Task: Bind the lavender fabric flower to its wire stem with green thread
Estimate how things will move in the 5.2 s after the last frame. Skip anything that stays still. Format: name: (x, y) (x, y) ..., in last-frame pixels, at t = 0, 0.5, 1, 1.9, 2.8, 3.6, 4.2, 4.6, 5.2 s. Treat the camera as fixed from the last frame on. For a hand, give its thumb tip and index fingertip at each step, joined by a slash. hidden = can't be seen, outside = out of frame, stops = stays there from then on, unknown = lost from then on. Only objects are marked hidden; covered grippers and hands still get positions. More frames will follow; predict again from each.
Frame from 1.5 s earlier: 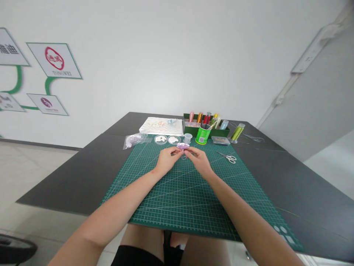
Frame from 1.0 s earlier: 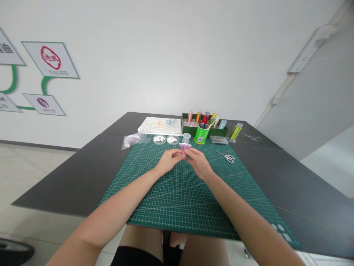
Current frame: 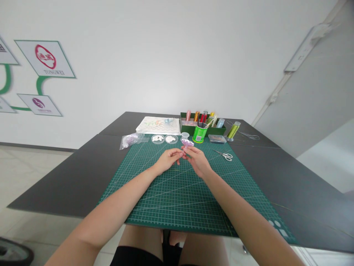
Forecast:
lavender fabric flower on wire stem: (188, 144) (205, 135) (186, 145) (190, 144) (192, 143) (188, 144) (186, 147) (186, 147) (197, 141)
left hand: (185, 153)/(186, 157) (183, 161)/(183, 164) (182, 150)/(187, 159) (185, 153)/(184, 160) (181, 148)/(185, 159) (184, 151)/(177, 161) (184, 153)/(183, 157) (185, 154)/(183, 157) (187, 158)/(185, 161)
right hand: (183, 149)/(183, 149) (199, 138)/(200, 139) (183, 149)/(182, 150) (185, 147)/(185, 149) (187, 146)/(187, 148) (183, 148)/(183, 148) (181, 151)/(179, 150) (182, 150)/(182, 150) (192, 143)/(194, 145)

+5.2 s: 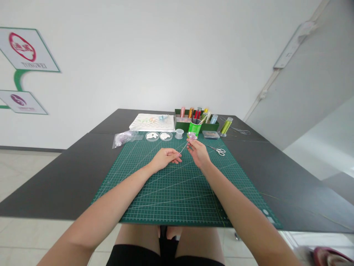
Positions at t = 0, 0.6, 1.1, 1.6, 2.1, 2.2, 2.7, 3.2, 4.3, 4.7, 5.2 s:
lavender fabric flower on wire stem: (192, 137) (183, 141) (166, 136) (168, 138) (168, 139) (169, 139) (164, 132) (173, 150) (169, 149) (176, 153) (176, 154)
thin green thread: hidden hidden (212, 184) (212, 184) (210, 182) (210, 182) (209, 181) hidden (204, 180) (207, 186) (208, 185)
left hand: (182, 155)/(180, 157) (178, 148)/(179, 147) (168, 141)/(169, 140) (171, 144)/(171, 144) (170, 145)/(170, 145) (170, 145)/(170, 145) (165, 138)/(163, 144) (174, 156)/(173, 160) (173, 157)/(169, 160) (172, 159)/(172, 161) (173, 157)/(172, 164)
right hand: (187, 140)/(188, 141) (180, 144)/(179, 144) (188, 146)/(187, 145) (186, 150)/(188, 145) (184, 151)/(185, 148) (183, 151)/(184, 150) (178, 151)/(178, 155) (173, 160)/(175, 162) (180, 160)/(182, 164) (177, 159)/(175, 162) (179, 157)/(177, 158)

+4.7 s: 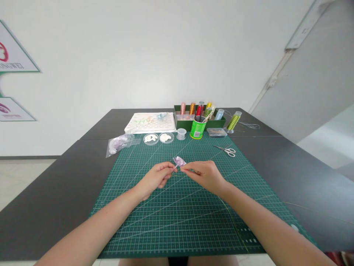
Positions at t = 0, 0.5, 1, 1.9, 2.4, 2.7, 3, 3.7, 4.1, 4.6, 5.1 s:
lavender fabric flower on wire stem: (180, 162) (179, 163) (180, 168) (186, 173) (174, 156) (175, 158) (173, 155) (174, 162) (182, 177) (186, 173) (185, 170)
left hand: (176, 169)/(176, 172) (176, 167)/(175, 175) (174, 170)/(174, 176) (176, 174)/(177, 177) (165, 162)/(167, 163) (171, 162)/(172, 168) (171, 159)/(171, 166) (169, 166)/(168, 173) (172, 180)/(173, 185) (180, 172)/(181, 181) (184, 172)/(182, 181)
right hand: (182, 170)/(179, 173) (184, 168)/(182, 169) (187, 169)/(185, 169) (189, 159)/(190, 162) (184, 170)/(186, 173) (185, 163)/(186, 167) (187, 162)/(187, 165) (188, 165)/(184, 170) (187, 166)/(189, 170) (183, 170)/(183, 173) (188, 161)/(188, 165)

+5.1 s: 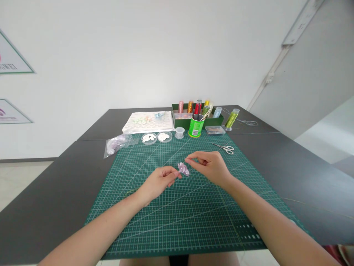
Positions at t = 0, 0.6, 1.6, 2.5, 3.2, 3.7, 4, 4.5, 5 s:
lavender fabric flower on wire stem: (183, 169) (181, 170) (180, 168) (171, 162) (188, 185) (173, 163) (165, 154) (184, 176) (187, 180)
thin green thread: (220, 204) (216, 204) (215, 204) (220, 212) (219, 201) (211, 204) (215, 213) (214, 201) (212, 205)
left hand: (182, 171)/(181, 180) (174, 172)/(177, 177) (175, 172)/(177, 175) (166, 165)/(166, 172) (179, 184)/(180, 190) (165, 166)/(167, 171) (158, 158)/(160, 164) (178, 177)/(178, 181) (178, 182)/(179, 183)
right hand: (187, 160)/(186, 164) (186, 165)/(189, 166) (179, 174)/(174, 164) (184, 188)/(191, 197) (190, 158)/(191, 163) (178, 168)/(178, 173) (176, 182)/(169, 182) (187, 170)/(181, 173) (179, 166)/(175, 167)

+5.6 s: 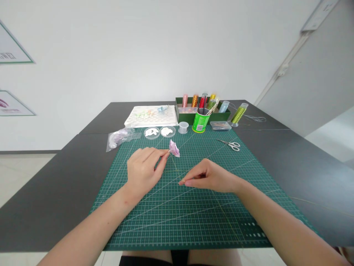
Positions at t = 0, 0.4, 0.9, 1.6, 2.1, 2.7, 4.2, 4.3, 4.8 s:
lavender fabric flower on wire stem: (174, 149) (180, 156) (196, 178) (188, 169) (188, 169) (196, 180) (178, 153) (178, 152) (175, 151)
thin green thread: (220, 207) (221, 204) (222, 197) (228, 212) (227, 212) (224, 199) (211, 195) (211, 195) (216, 204)
left hand: (167, 153)/(168, 155) (173, 159)/(174, 161) (188, 176)/(188, 180) (183, 170)/(183, 178) (183, 171)/(184, 180) (189, 181)/(189, 188) (173, 157)/(175, 161) (173, 157)/(175, 161) (171, 156)/(172, 162)
right hand: (183, 186)/(177, 186) (193, 184)/(185, 184) (194, 159)/(187, 158) (211, 212)/(201, 213) (207, 213)/(194, 212) (192, 165)/(186, 162) (192, 149)/(193, 146) (188, 155)/(184, 148) (184, 171)/(177, 172)

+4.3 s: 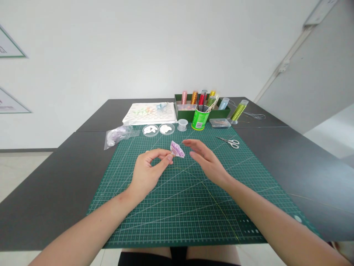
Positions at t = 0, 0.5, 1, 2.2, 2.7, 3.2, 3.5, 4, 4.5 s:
lavender fabric flower on wire stem: (177, 150) (174, 148) (190, 175) (186, 171) (180, 159) (189, 176) (196, 189) (190, 169) (175, 151)
thin green thread: (210, 193) (215, 202) (220, 195) (219, 199) (224, 205) (220, 197) (220, 195) (219, 196) (226, 201)
left hand: (172, 155)/(174, 159) (170, 153)/(171, 159) (185, 176)/(185, 185) (182, 174)/(181, 183) (177, 162)/(175, 169) (184, 176)/(183, 184) (189, 188)/(189, 197) (184, 171)/(182, 179) (171, 155)/(170, 163)
right hand: (188, 152)/(183, 145) (184, 169)/(176, 169) (195, 163)/(189, 163) (193, 176)/(182, 177) (193, 200)/(182, 197) (201, 158)/(191, 158) (194, 147)/(184, 147) (184, 162)/(182, 165) (198, 184)/(195, 192)

